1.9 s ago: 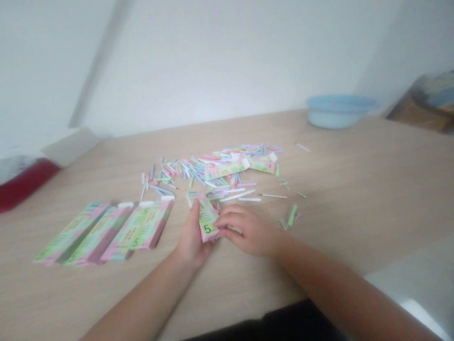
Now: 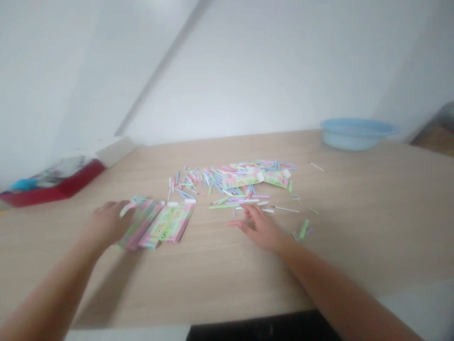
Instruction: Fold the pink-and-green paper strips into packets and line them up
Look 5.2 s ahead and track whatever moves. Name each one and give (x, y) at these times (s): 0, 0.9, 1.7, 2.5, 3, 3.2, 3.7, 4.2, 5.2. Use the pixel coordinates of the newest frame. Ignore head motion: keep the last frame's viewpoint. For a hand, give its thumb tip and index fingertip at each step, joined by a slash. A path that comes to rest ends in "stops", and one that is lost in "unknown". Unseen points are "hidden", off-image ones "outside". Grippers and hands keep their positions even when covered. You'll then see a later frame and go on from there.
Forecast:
pink-and-green paper packet: (243, 180) (243, 180) (243, 180) (243, 186) (222, 245) (214, 239) (212, 226) (211, 222) (215, 227)
left hand: (135, 208)/(131, 206) (236, 250)/(244, 231) (236, 251)/(243, 232) (236, 243)/(241, 227) (210, 228)/(232, 222) (207, 212)/(221, 216) (197, 206)/(214, 212) (203, 211)/(219, 212) (208, 215)/(224, 225)
right hand: (241, 224)/(240, 207) (272, 187)/(269, 174) unknown

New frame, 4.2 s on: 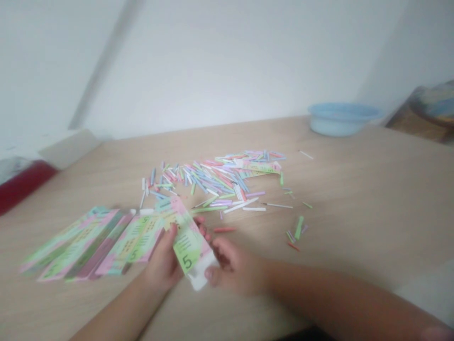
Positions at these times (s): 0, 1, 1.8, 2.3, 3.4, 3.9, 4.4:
pink-and-green paper packet: (187, 242) (194, 247) (192, 242) (190, 241) (190, 240) (175, 218) (118, 231)
left hand: (178, 224)/(201, 220) (187, 226)/(210, 235) (180, 223)/(204, 230) (176, 221)/(203, 228) (182, 223)/(206, 230) (184, 221)/(180, 212) (133, 231)/(133, 222)
right hand: (204, 276)/(203, 259) (203, 280)/(210, 268) (205, 293)/(205, 274) (208, 278)/(208, 268) (206, 267)/(207, 257) (210, 268)/(200, 245) (214, 264)/(203, 237)

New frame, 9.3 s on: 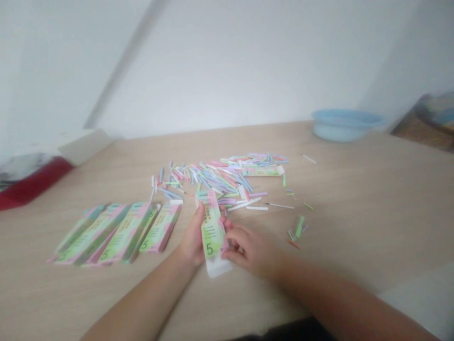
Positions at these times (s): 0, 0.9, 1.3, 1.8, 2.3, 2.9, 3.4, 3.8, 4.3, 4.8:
left hand: (204, 203)/(224, 209) (205, 205)/(224, 214) (209, 208)/(227, 216) (194, 204)/(216, 209) (194, 205)/(215, 210) (194, 206)/(214, 213) (196, 205)/(214, 212) (198, 206)/(214, 212) (197, 206)/(211, 214) (203, 205)/(217, 215)
right hand: (223, 255)/(227, 246) (225, 262)/(225, 251) (219, 269)/(228, 253) (230, 264)/(232, 266) (226, 258)/(219, 251) (227, 257)/(217, 252) (225, 260)/(216, 252) (227, 256)/(217, 254) (224, 256)/(216, 251) (223, 250)/(224, 243)

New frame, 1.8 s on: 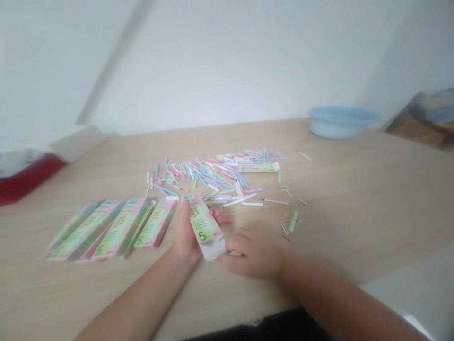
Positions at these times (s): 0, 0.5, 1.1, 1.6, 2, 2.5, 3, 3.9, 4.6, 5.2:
right hand: (223, 258)/(226, 260) (220, 252)/(213, 246) (221, 251)/(210, 247) (218, 254)/(210, 246) (220, 250)/(210, 248) (217, 250)/(209, 245) (217, 245)/(218, 238) (220, 244)/(221, 239) (225, 243)/(213, 244) (225, 240)/(215, 242)

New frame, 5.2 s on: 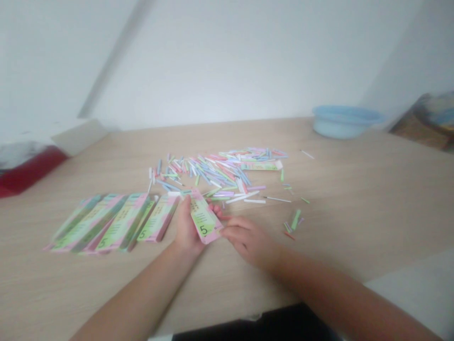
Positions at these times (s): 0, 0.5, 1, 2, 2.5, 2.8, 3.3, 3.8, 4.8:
pink-and-green paper packet: (204, 217) (206, 218) (205, 219) (217, 209) (186, 191) (165, 206) (165, 206) (187, 200) (215, 220)
left hand: (193, 195)/(210, 202) (195, 197)/(209, 203) (191, 198)/(208, 203) (222, 205)/(227, 206) (181, 193)/(176, 180) (159, 210)/(160, 204) (170, 212)/(159, 212) (193, 210)/(188, 212) (230, 240)/(217, 216)
right hand: (229, 236)/(219, 237) (227, 233)/(219, 233) (227, 237)/(216, 235) (223, 238)/(225, 229) (227, 233)/(227, 204) (227, 234)/(224, 205) (227, 237)/(224, 207) (227, 238)/(222, 209) (225, 239)/(220, 223)

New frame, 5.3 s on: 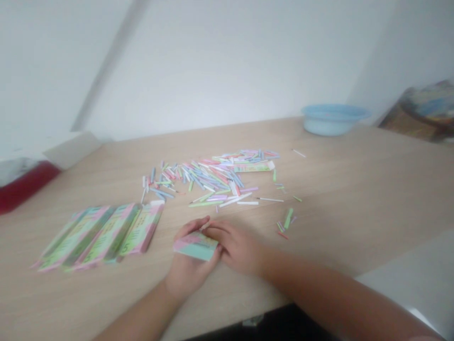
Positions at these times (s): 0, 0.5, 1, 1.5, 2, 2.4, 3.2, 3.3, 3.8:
pink-and-green paper packet: (196, 244) (195, 242) (185, 224) (191, 226) (193, 226) (194, 227) (194, 228) (195, 229) (179, 212)
left hand: (217, 245)/(201, 223) (216, 247)/(204, 221) (197, 224)/(200, 218) (197, 221)/(206, 220) (192, 220)/(203, 217) (192, 220)/(207, 220) (190, 223)/(210, 222) (190, 223)/(210, 222) (188, 223)/(173, 203)

